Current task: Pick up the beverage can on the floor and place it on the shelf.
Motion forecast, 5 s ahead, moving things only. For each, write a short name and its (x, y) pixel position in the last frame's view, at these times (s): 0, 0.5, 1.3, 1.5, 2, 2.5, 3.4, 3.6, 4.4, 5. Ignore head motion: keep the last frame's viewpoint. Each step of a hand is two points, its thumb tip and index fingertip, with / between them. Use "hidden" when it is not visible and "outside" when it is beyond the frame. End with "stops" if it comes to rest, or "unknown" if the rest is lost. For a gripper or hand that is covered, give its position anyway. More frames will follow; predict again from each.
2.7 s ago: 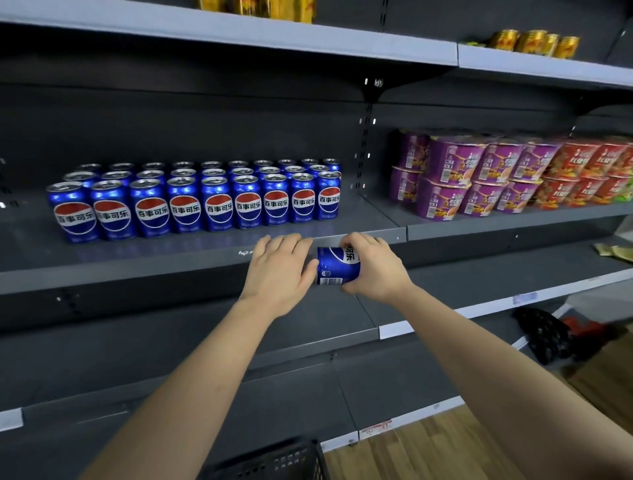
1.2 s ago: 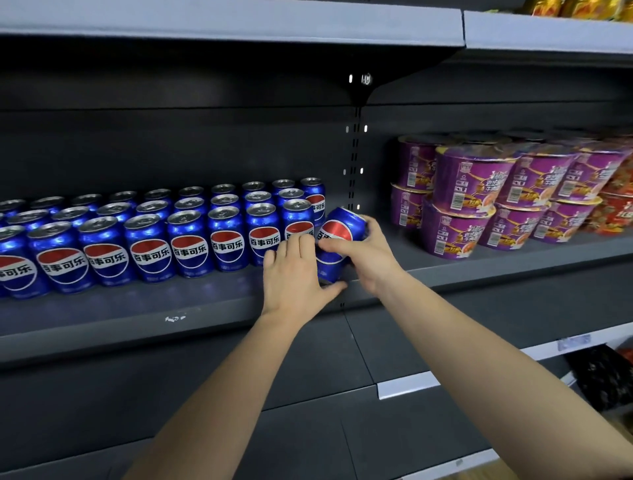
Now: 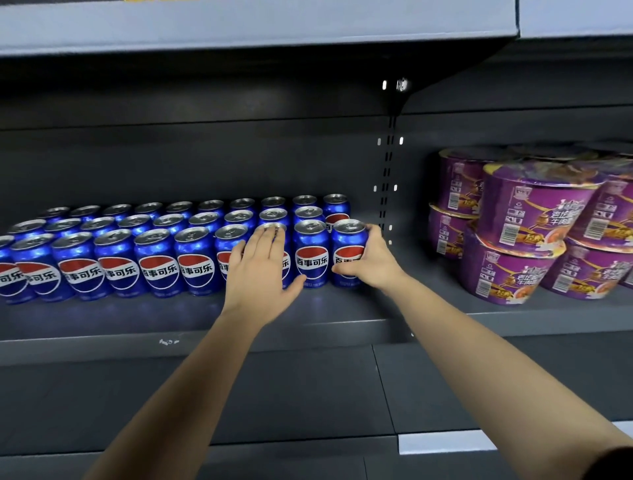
blue Pepsi can: (349, 252) (343, 235) (343, 233) (340, 225) stops
left hand: (301, 273)/(278, 228) (300, 268)/(279, 235) (292, 267)/(281, 230) (278, 274)/(269, 234) (88, 397)/(95, 351) outside outside outside outside outside
right hand: (330, 271)/(355, 233) (331, 253)/(353, 233) (337, 259)/(362, 229) (343, 263)/(366, 235) (180, 355)/(197, 321) outside/(25, 463) outside outside outside outside

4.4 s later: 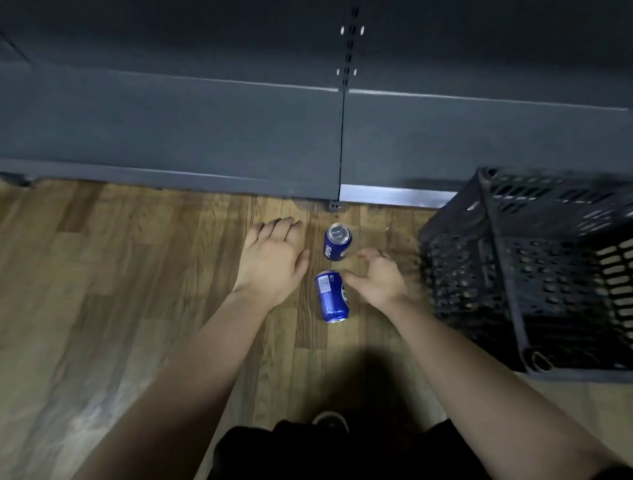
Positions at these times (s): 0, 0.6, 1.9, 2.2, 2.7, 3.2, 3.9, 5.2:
left hand: (302, 252)/(295, 228) (295, 286)/(286, 270) unknown
right hand: (341, 274)/(357, 255) (317, 308)/(340, 288) unknown

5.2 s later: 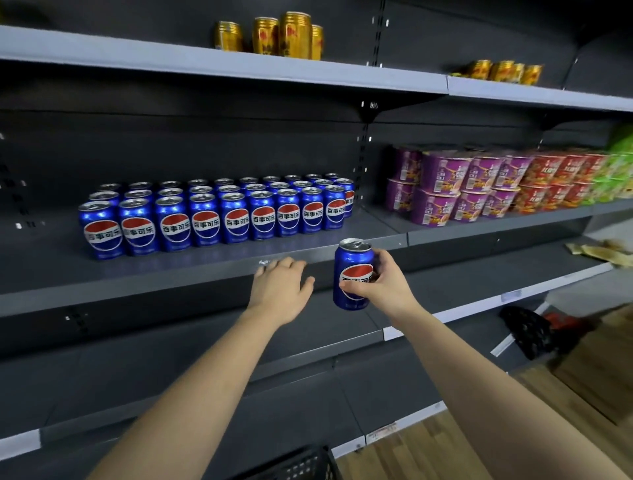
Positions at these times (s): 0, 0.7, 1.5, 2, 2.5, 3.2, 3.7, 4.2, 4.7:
blue Pepsi can: (354, 274) (369, 216) (358, 207) stops
left hand: (311, 274)/(305, 258) (338, 229)/(331, 214) (347, 209)/(338, 191) (346, 212)/(337, 193) (343, 224)/(334, 207) (232, 275)/(220, 251) (113, 373)/(103, 343) outside outside
right hand: (340, 288)/(359, 257) (361, 224)/(375, 202) (353, 217)/(361, 197) (349, 217)/(358, 200) (350, 209)/(359, 201) (273, 245)/(277, 225) (182, 340)/(182, 319) (92, 441)/(104, 407) outside

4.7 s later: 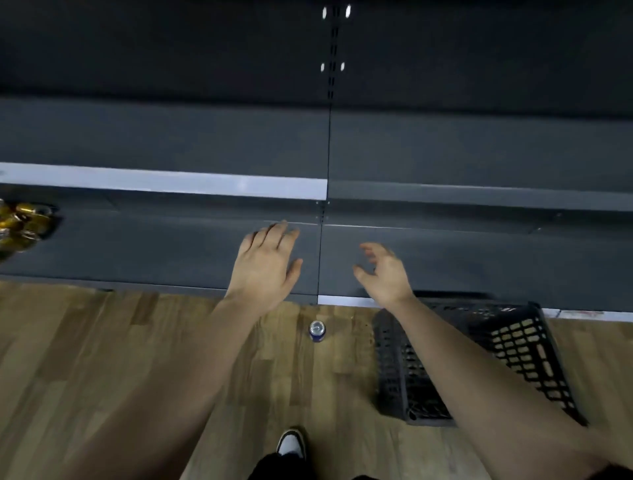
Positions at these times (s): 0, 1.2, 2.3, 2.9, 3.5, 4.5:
blue Pepsi can: (318, 331) (316, 332) (320, 277) (378, 46) outside outside
left hand: (297, 258)/(293, 230) (294, 333)/(292, 319) (300, 296)/(299, 274) (297, 96)/(290, 15) outside outside
right hand: (356, 267)/(361, 247) (313, 348)/(325, 322) (304, 294)/(319, 270) (345, 79)/(388, 37) outside outside

